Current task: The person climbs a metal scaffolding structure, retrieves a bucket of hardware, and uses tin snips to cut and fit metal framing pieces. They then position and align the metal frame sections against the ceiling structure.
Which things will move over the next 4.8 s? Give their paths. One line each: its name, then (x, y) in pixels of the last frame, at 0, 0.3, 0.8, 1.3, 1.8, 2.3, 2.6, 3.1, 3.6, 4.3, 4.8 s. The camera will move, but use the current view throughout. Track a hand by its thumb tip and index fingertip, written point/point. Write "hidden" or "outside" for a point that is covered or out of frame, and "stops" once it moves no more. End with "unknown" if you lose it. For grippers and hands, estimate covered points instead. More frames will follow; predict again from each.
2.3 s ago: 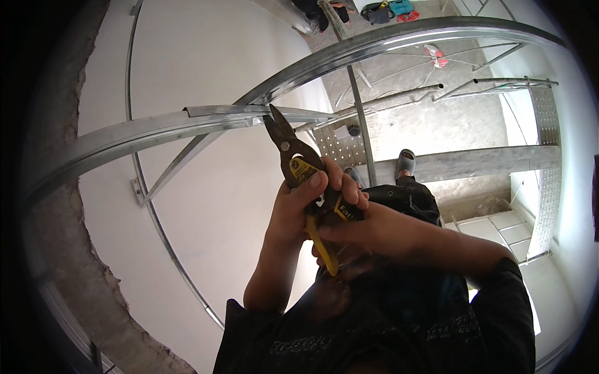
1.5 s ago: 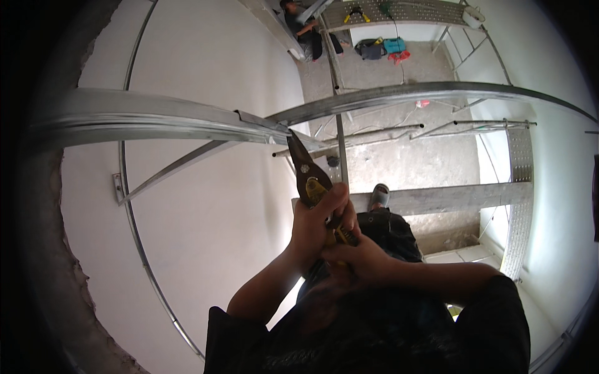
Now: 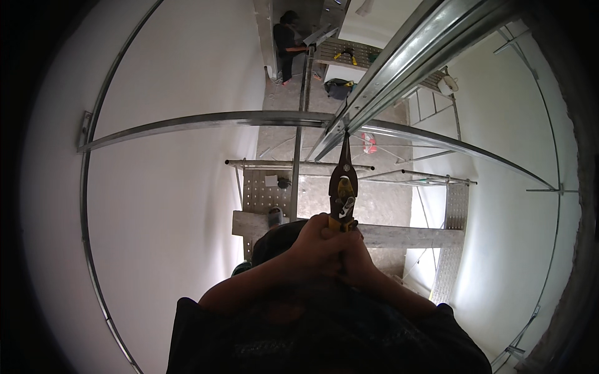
yellow-handled tin snips: (343, 198) (349, 199) (532, 169) (439, 58) (516, 151) (341, 172) (306, 156) (300, 147) (298, 148) (298, 164) (293, 168)
galvanized metal hanger channel: (328, 144) (328, 144) (335, 135) (328, 83) (315, 80) (301, 76) (288, 85) (284, 74) (308, 84) (314, 85) (318, 77)
left hand: (350, 240)/(354, 234) (302, 158)/(354, 183) (320, 130)/(330, 125) (338, 68)/(330, 76) (305, 94)/(314, 95) (256, 58)/(237, 77) (313, 76)/(279, 86) (288, 68)/(272, 72) (314, 89)/(287, 89) (315, 104)/(285, 109) (323, 106)/(292, 112)
right hand: (329, 232)/(324, 229) (345, 242)/(328, 239) (488, 175)/(484, 169) (446, 89)/(453, 81) (478, 155)/(475, 146) (347, 200)/(345, 195) (326, 182)/(322, 172) (321, 170)/(317, 159) (321, 161)/(318, 153) (314, 173)/(306, 157) (301, 174)/(290, 156)

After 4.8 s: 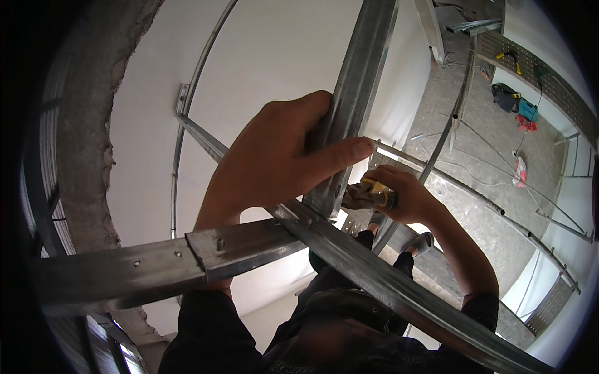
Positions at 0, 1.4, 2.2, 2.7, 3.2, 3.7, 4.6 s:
yellow-handled tin snips: (365, 195) (377, 196) (459, 293) (416, 318) (403, 316) (400, 334) outside
galvanized metal hanger channel: (357, 98) (357, 98) (156, 235) stops
left hand: (366, 150)/(324, 146) (353, 97)/(349, 114) (169, 150)/(212, 21) (166, 308)/(118, 256) unknown
right hand: (374, 206)/(368, 179) (377, 211)/(380, 190) (434, 296)/(436, 295) (393, 317)/(396, 318) (386, 315)/(384, 317) (389, 331)/(383, 334) outside

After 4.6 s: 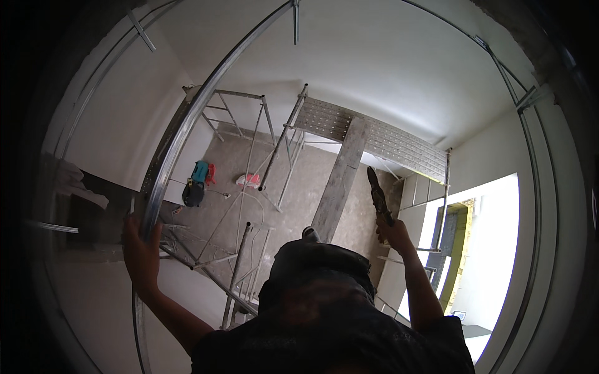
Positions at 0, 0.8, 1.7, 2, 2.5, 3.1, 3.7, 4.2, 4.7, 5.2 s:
yellow-handled tin snips: (380, 200) (347, 64) (327, 33) (319, 26) (318, 24) (317, 25) (321, 31) (323, 28) (318, 27) (319, 23)
left hand: (158, 222)/(139, 214) (366, 41)/(422, 43) (320, 39)/(332, 43) (318, 25)/(327, 26) (319, 22)/(328, 23) (321, 20)/(328, 26) (326, 26)/(328, 30) (327, 23)/(328, 28) (322, 20)/(321, 27) (323, 17)/(322, 24)
right hand: (378, 221)/(380, 229) (357, 76)/(351, 88) (338, 35)/(330, 46) (333, 30)/(327, 39) (333, 27)/(329, 37) (328, 31)/(330, 41) (337, 37)/(333, 45) (341, 29)/(343, 40) (338, 30)/(340, 40) (341, 25)/(346, 36)

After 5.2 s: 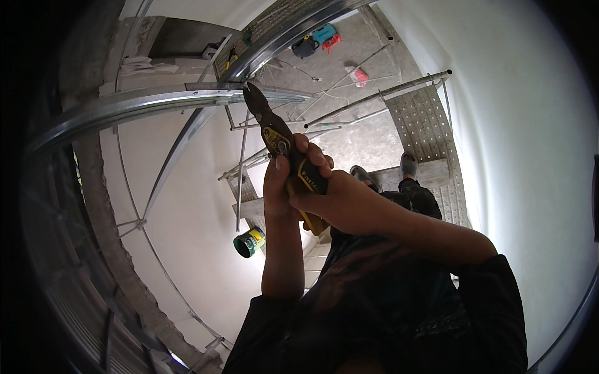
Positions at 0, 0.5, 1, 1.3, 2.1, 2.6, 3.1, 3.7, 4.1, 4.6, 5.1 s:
yellow-handled tin snips: (283, 150) (289, 146) (294, 143) (314, 144) (426, 199) (442, 220) (402, 144) (346, 87) (320, 104) (313, 110) (314, 118)
galvanized metal hanger channel: (284, 96) (284, 96) (284, 96) (284, 96) (282, 78) (234, 16) (234, 8) (235, 60) (233, 74) (234, 80) (239, 73)
left hand: (272, 162)/(301, 147) (283, 153)/(304, 147) (306, 140)/(318, 140) (207, 150)/(231, 156) (283, 72)/(274, 79) (248, 34)/(274, 32) (236, 10)/outside (236, 27)/(220, 38) (236, 36)/(221, 43) (234, 36)/(212, 43) (238, 33)/(221, 43)
right hand: (295, 203)/(309, 212) (301, 195)/(316, 203) (304, 187)/(322, 199) (331, 182)/(334, 185) (418, 231)/(422, 229) (418, 246)/(421, 244) (400, 177)/(408, 175) (366, 99)/(364, 86) (350, 102)/(338, 91) (335, 105)/(322, 97) (334, 114)/(326, 103)

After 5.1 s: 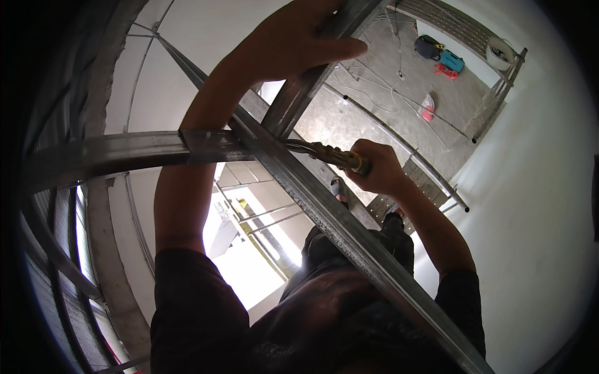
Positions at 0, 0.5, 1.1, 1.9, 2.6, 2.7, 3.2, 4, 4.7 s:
yellow-handled tin snips: (329, 155) (336, 145) (343, 145) (390, 183) (338, 172) (335, 176) (268, 135) (265, 142) (300, 149)
galvanized metal hanger channel: (318, 67) (335, 60) (352, 64) (304, 17) (230, 104) (221, 122) (234, 93) (234, 109) (231, 118)
left hand: (364, 44)/(347, 18) (371, 53)/(351, 16) (378, 52)/(363, 9) outside (110, 30)/(177, 22) (82, 60)/(160, 32) unknown
right hand: (344, 172)/(352, 157) (340, 158)/(342, 135) (335, 150)/(333, 126) (381, 206)/(389, 199) (337, 178)/(324, 176) (331, 165)/(314, 160) (280, 138)/(264, 142) (282, 141)/(260, 148) (291, 158)/(306, 157)

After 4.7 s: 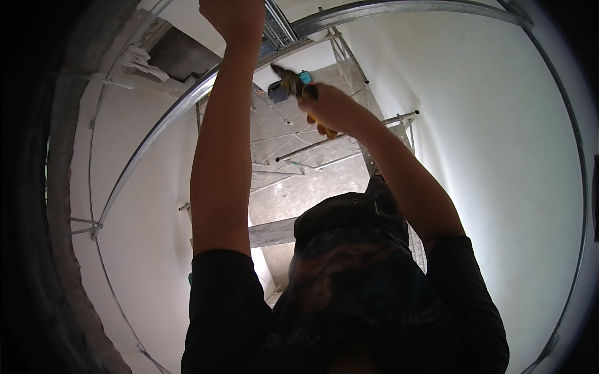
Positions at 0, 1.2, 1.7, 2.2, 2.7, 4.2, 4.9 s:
yellow-handled tin snips: (299, 89) hidden hidden (369, 133) (349, 147) (228, 197) (195, 233)
galvanized metal hanger channel: (270, 21) outside outside outside outside outside hidden
left hand: outside (274, 35)/(219, 38) (389, 252)/(391, 258) (353, 253)/(358, 256) (338, 281)/(343, 283) (246, 278)/(255, 280) (250, 291)/(257, 289)
right hand: (300, 95)/(306, 99) (423, 139)/(426, 139) (430, 128)/(430, 126) (389, 137)/(392, 135) (366, 150)/(370, 146) (230, 197)/(231, 195) (194, 234)/(196, 231)

